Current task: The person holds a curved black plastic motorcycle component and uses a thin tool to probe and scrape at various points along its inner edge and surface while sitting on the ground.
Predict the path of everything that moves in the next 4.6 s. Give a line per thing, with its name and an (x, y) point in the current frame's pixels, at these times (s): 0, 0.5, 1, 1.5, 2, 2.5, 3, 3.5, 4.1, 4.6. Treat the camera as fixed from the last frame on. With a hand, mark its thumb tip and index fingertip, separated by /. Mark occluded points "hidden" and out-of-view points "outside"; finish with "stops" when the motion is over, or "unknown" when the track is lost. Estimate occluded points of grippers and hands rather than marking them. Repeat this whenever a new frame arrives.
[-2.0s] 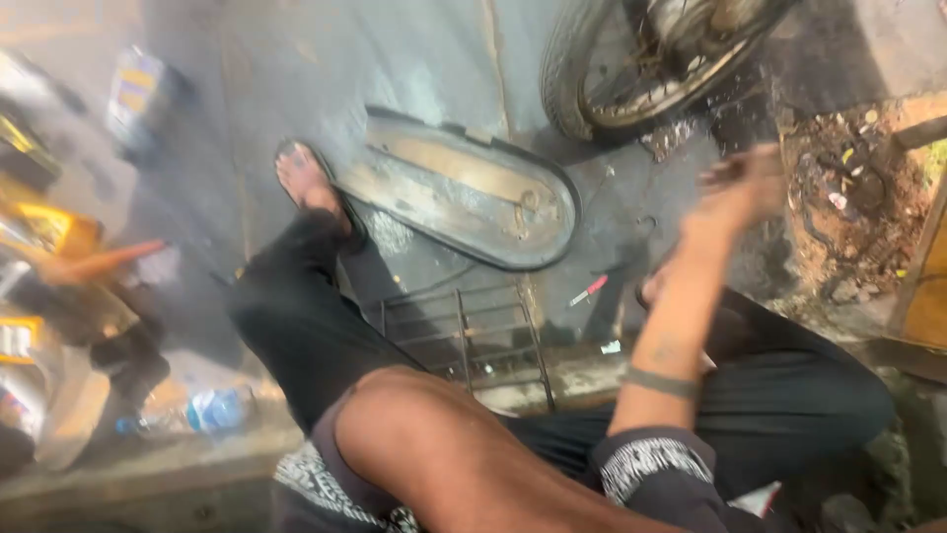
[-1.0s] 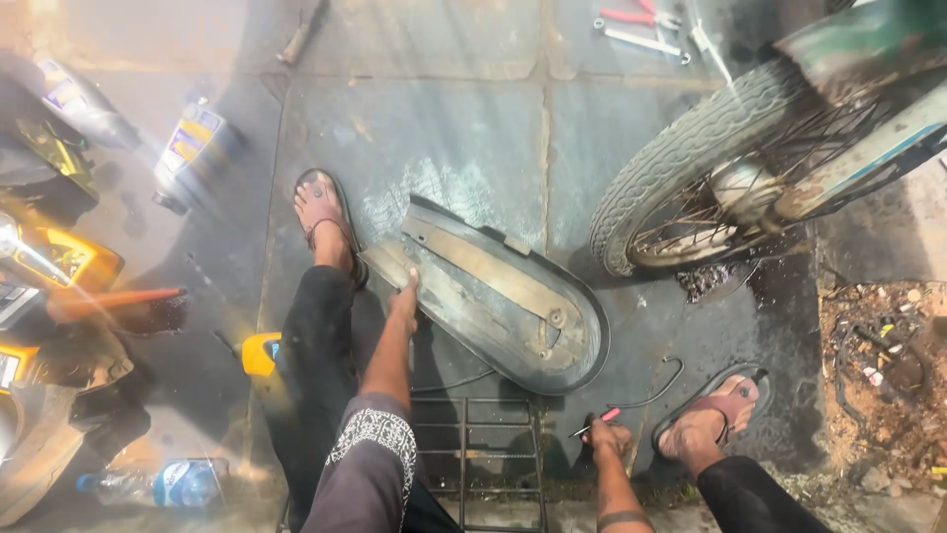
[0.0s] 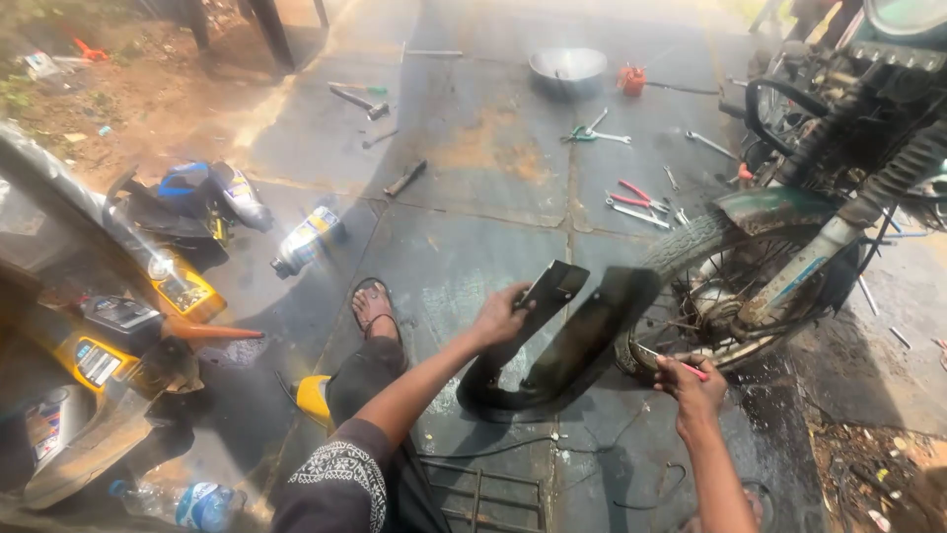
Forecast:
curved black plastic chain guard: (559, 341) (547, 308) (544, 308) (495, 298) (473, 310) (480, 317) (485, 335) (488, 330) (495, 323) (499, 324)
small red-handled screwdriver: (673, 363) (611, 358) (557, 399) (511, 439) (509, 436) (485, 417) (466, 403) (480, 407) (499, 415) (503, 427)
left hand: (530, 304)/(530, 282) (530, 324)/(524, 287) (549, 320)/(545, 273) (482, 291)/(488, 259) (431, 288)/(433, 275) (499, 282)/(505, 277) (519, 280)/(522, 282) (514, 283)/(517, 278) stops
right hand: (667, 356)/(678, 356) (629, 401)/(633, 399) (566, 440)/(563, 429) (512, 464)/(512, 457) (506, 459)/(507, 454) (517, 456)/(517, 447) (516, 449)/(516, 438) (512, 444)/(511, 434) (518, 445)/(518, 437) (514, 453)/(516, 448)

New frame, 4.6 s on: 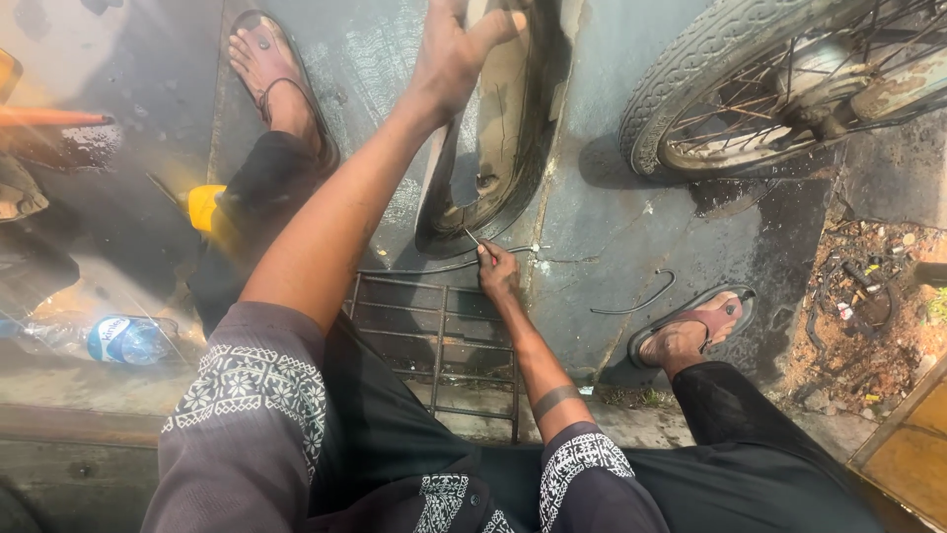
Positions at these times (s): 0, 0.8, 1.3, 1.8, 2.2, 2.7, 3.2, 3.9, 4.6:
curved black plastic chain guard: (496, 118) (492, 114) (514, 116) (587, 187) (584, 132) (483, 114) (464, 112) (454, 112) (454, 114)
small red-handled screwdriver: (481, 247) (475, 249) (486, 263) (500, 235) (511, 211) (527, 177) (474, 226) (454, 230) (451, 236)
left hand: (511, 27)/(509, 2) (506, 25)/(507, 19) outside (589, 241)/(561, 115) (577, 252)/(555, 140) (389, 130)/(430, 125) (365, 156)/(405, 125) (353, 147)/(401, 134) (357, 149)/(403, 138)
right hand: (481, 247)/(482, 240) (472, 252)/(474, 242) (462, 290)/(476, 266) (607, 141)/(593, 134) (634, 19)/(624, 33) (528, 182)/(525, 177) (477, 232)/(478, 216) (449, 238)/(453, 227) (449, 238)/(450, 224)

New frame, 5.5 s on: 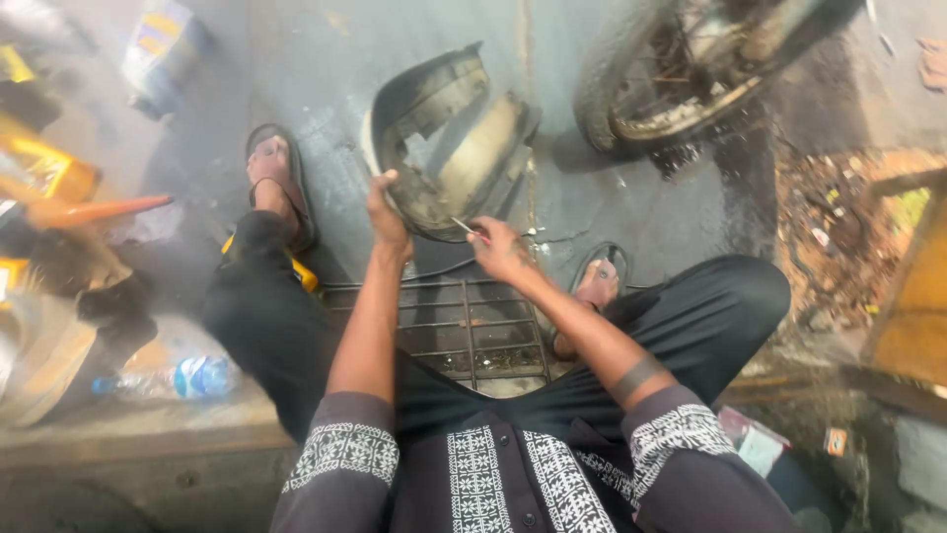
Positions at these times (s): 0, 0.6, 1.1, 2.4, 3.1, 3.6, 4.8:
small red-handled screwdriver: (472, 231) (469, 242) (449, 253) (473, 243) (457, 251) (461, 248) (446, 250)
left hand: (390, 177)/(412, 170) (377, 203)/(391, 172) (368, 204)/(384, 174) (373, 202)/(392, 184) (364, 199)/(386, 180) (365, 201)/(396, 186) (365, 200)/(393, 183)
right hand: (470, 236)/(469, 224) (466, 246)/(468, 238) (452, 255)/(452, 242) (470, 249)/(469, 238) (458, 254)/(458, 243) (457, 254)/(456, 245) (445, 255)/(440, 242)

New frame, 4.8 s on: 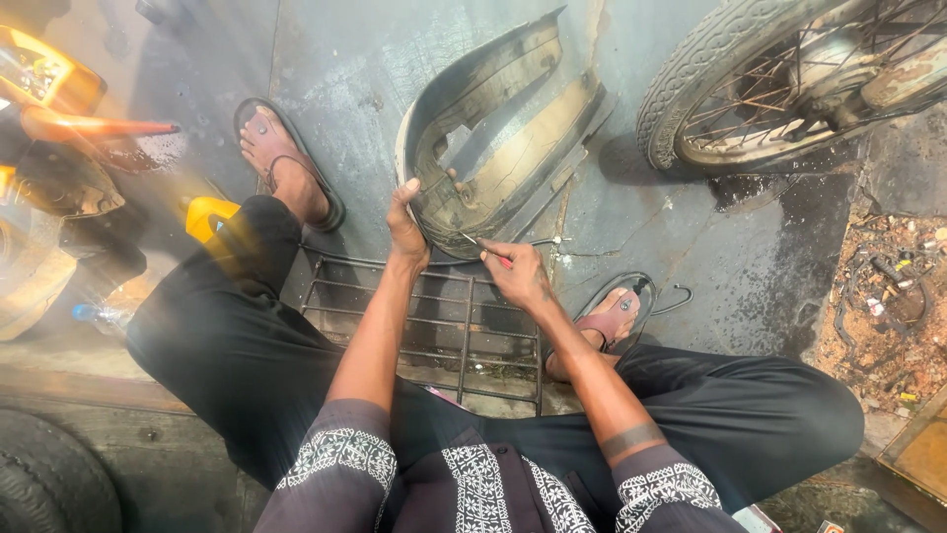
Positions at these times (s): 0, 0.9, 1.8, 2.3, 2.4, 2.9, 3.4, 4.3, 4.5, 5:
curved black plastic chain guard: (499, 145) (491, 129) (484, 121) (483, 122) (481, 123) (478, 118) (479, 116) (473, 111) (474, 107) (473, 101)
small red-handled screwdriver: (485, 249) (462, 70) (460, 67) (446, 88) (447, 77) (457, 77) (449, 110) (455, 88) (458, 84) (453, 72)
left hand: (412, 184)/(443, 169) (448, 15)/(467, 37) (456, 16)/(469, 39) (457, 16)/(469, 27) (460, 13)/(473, 29) (460, 9)/(468, 19) (458, 9)/(469, 22) outside/(482, 3) outside/(467, 17) outside
right hand: (485, 254)/(480, 239) (472, 76)/(467, 58) (461, 81)/(458, 68) (456, 88)/(456, 73) (457, 92)/(453, 77) (466, 87)/(460, 72) (461, 105)/(456, 92) (465, 89)/(460, 76) (470, 88)/(460, 68) (474, 91)/(457, 69)

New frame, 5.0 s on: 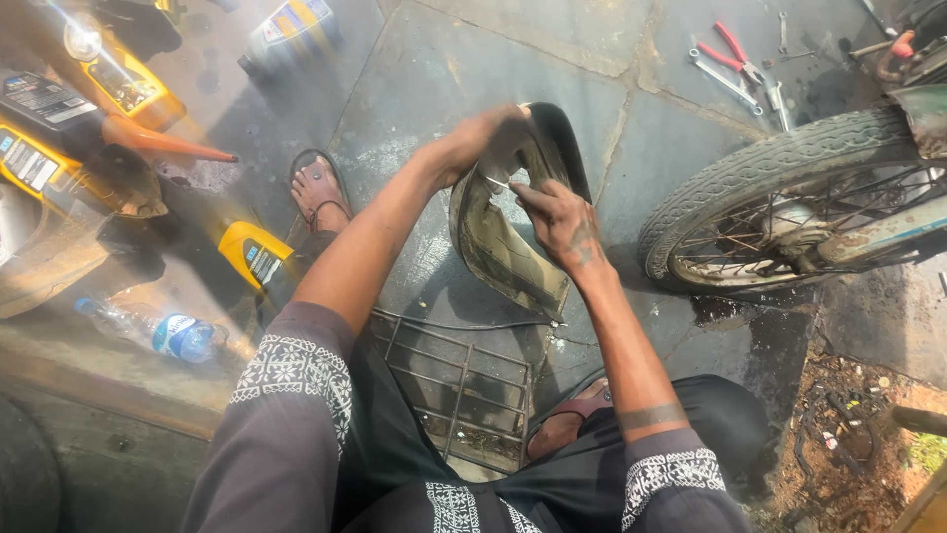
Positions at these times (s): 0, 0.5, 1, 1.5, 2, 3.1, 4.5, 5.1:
curved black plastic chain guard: (518, 212) (523, 211) (522, 217) (526, 217) (524, 222) (529, 219) (584, 198) (574, 190)
small red-handled screwdriver: (509, 187) (513, 188) (517, 191) (507, 210) (508, 225) (515, 228) (560, 207) (563, 187)
left hand: (516, 106)/(535, 126) (538, 127)/(541, 142) (537, 132)/(544, 148) (544, 137)/(547, 152) (549, 148)/(542, 164) (553, 152)/(545, 168) (607, 192)/(612, 127) (616, 127)/(607, 112)
right hand: (522, 204)/(513, 185) (516, 203)/(510, 184) (517, 203)/(513, 187) (514, 218)/(509, 205) (519, 226)/(513, 215) (522, 226)/(524, 217) (551, 207)/(551, 193) (572, 195)/(571, 181)

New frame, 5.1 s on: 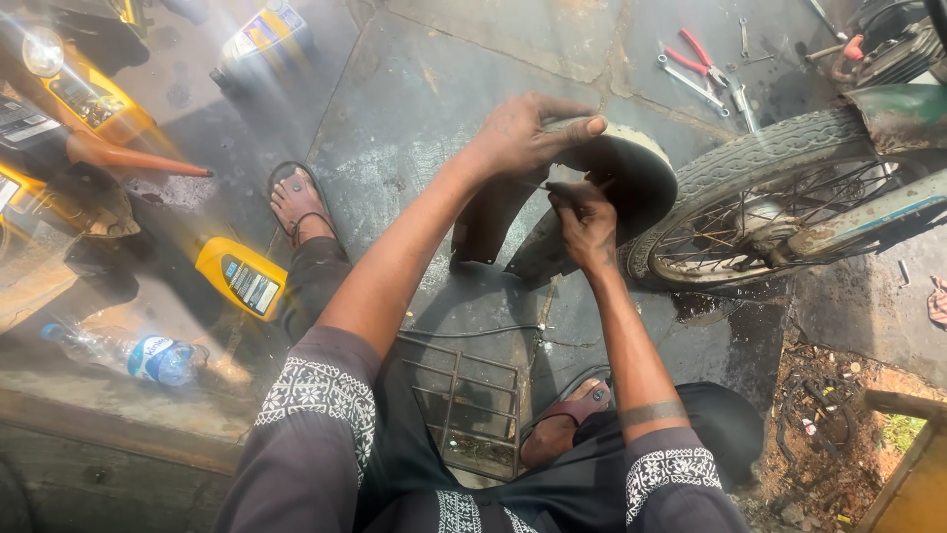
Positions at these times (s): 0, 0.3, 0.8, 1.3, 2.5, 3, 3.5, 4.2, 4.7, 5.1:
curved black plastic chain guard: (562, 192) (563, 191) (565, 196) (569, 188) (572, 192) (575, 197) (566, 199) (551, 206) (494, 255) (488, 245)
small red-handled screwdriver: (549, 188) (545, 188) (564, 181) (545, 199) (551, 182) (538, 213) (545, 210) (520, 233) (524, 287) (497, 311)
left hand: (602, 129)/(589, 114) (597, 130)/(582, 118) (588, 130)/(578, 119) (567, 123)/(572, 128) (565, 127)/(571, 135) (560, 136)/(567, 142) (559, 145)/(550, 142) (556, 206)/(555, 150) (439, 269)/(436, 232) (417, 254)/(426, 223)
right hand: (558, 196)/(556, 182) (555, 197)/(552, 184) (559, 199)/(563, 190) (549, 202)/(550, 190) (556, 198)/(554, 185) (545, 213)/(539, 198) (548, 217)/(546, 203) (528, 241)/(523, 225) (526, 292)/(528, 290) (500, 315)/(500, 304)

